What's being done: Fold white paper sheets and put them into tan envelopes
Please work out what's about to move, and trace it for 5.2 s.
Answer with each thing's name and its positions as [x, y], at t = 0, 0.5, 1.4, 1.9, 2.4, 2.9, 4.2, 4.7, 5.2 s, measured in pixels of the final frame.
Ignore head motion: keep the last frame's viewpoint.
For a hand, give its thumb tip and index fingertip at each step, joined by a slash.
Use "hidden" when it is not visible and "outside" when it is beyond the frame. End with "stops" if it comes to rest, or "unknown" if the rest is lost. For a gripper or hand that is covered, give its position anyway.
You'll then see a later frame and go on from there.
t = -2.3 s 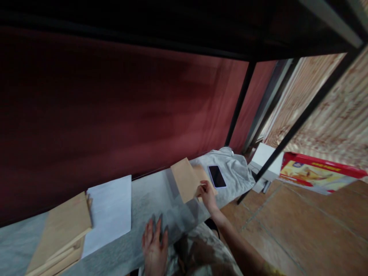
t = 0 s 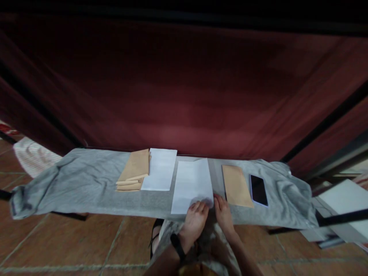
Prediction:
left hand: [204, 212]/[208, 211] [206, 211]/[205, 199] [186, 196]/[184, 186] [195, 187]/[195, 176] [192, 173]/[189, 166] [188, 171]/[185, 164] [193, 210]/[195, 196] [187, 215]/[189, 202] [180, 213]/[187, 203]
right hand: [217, 202]/[212, 197] [218, 199]/[215, 190] [206, 198]/[211, 187] [200, 185]/[201, 176] [199, 172]/[200, 165] [207, 170]/[212, 165] [203, 206]/[203, 195] [210, 211]/[211, 198] [216, 218]/[216, 203]

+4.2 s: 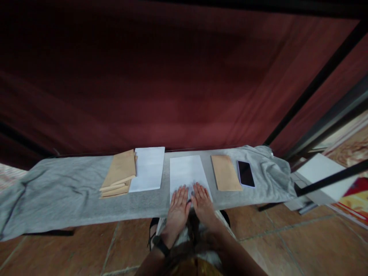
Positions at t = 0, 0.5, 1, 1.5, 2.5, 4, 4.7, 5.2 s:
left hand: [186, 204]/[187, 190] [180, 210]/[181, 197] [172, 209]/[179, 198] [192, 208]/[191, 193] [177, 211]/[180, 197] [168, 193]/[170, 190] [171, 193]/[168, 184] [185, 187]/[185, 177]
right hand: [195, 199]/[194, 187] [202, 202]/[202, 190] [208, 207]/[207, 193] [195, 207]/[192, 194] [207, 209]/[206, 193] [207, 190]/[203, 187] [206, 187]/[205, 179] [188, 184]/[187, 177]

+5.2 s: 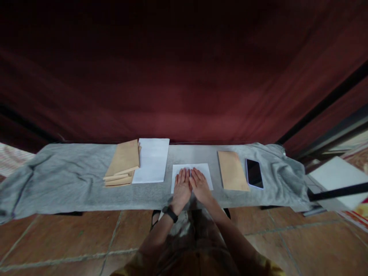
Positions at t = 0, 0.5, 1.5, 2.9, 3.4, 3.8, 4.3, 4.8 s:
left hand: [189, 182]/[189, 172] [185, 177]/[180, 168] [183, 179]/[180, 169] [179, 183]/[175, 173] [182, 190]/[180, 179] [191, 200]/[191, 186] [183, 201]/[177, 187] [192, 185]/[193, 173]
right hand: [192, 179]/[191, 172] [196, 176]/[199, 167] [200, 176]/[204, 166] [202, 180]/[206, 170] [203, 180]/[204, 171] [193, 197]/[192, 185] [205, 198]/[206, 184] [192, 180]/[191, 172]

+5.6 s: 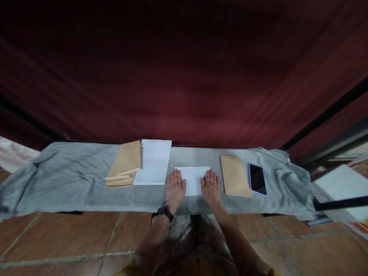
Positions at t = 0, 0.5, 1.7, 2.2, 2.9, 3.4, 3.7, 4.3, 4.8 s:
white paper sheet: [193, 180] [193, 181] [192, 181] [193, 180] [193, 181] [193, 180] [195, 187] [198, 190] [194, 182]
left hand: [183, 182]/[179, 171] [183, 182]/[178, 171] [183, 184]/[178, 173] [184, 185]/[178, 175] [184, 195]/[187, 187] [179, 194]/[187, 187] [185, 203]/[193, 197] [186, 196]/[182, 184] [187, 188]/[184, 185]
right hand: [202, 179]/[209, 171] [195, 177]/[197, 169] [198, 178]/[201, 169] [201, 196]/[203, 185] [205, 198]/[208, 186] [205, 196]/[207, 185] [205, 196]/[199, 184] [209, 186]/[205, 187] [216, 197]/[208, 183]

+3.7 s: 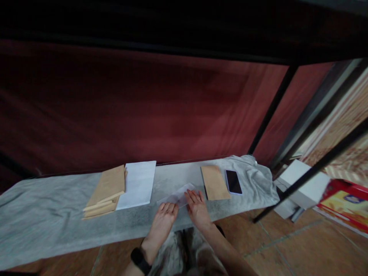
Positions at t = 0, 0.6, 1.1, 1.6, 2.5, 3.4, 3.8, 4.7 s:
left hand: [170, 214]/[178, 208] [170, 205]/[167, 197] [172, 202]/[169, 200] [168, 202]/[166, 191] [163, 191]/[161, 178] [176, 207]/[171, 196] [184, 199]/[182, 188] [175, 195]/[172, 186]
right hand: [189, 206]/[183, 195] [188, 191]/[187, 194] [200, 205]/[192, 193] [191, 214]/[184, 205] [195, 202]/[187, 191] [192, 203]/[193, 191] [193, 203]/[194, 191] [187, 191]/[192, 182]

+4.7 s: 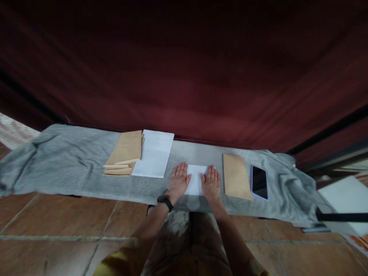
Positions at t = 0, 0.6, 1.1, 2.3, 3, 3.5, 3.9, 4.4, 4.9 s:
left hand: [189, 176]/[187, 166] [191, 187]/[192, 175] [181, 191]/[179, 178] [193, 182]/[194, 171] [199, 179]/[198, 169] [189, 179]/[186, 168] [189, 180]/[186, 169] [181, 189]/[178, 176] [189, 203]/[187, 188]
right hand: [203, 175]/[209, 167] [197, 185]/[199, 175] [207, 199]/[213, 186] [198, 176]/[199, 168] [205, 177]/[210, 168] [204, 177]/[210, 168] [196, 187]/[199, 177] [204, 195]/[211, 183] [207, 205]/[209, 191]

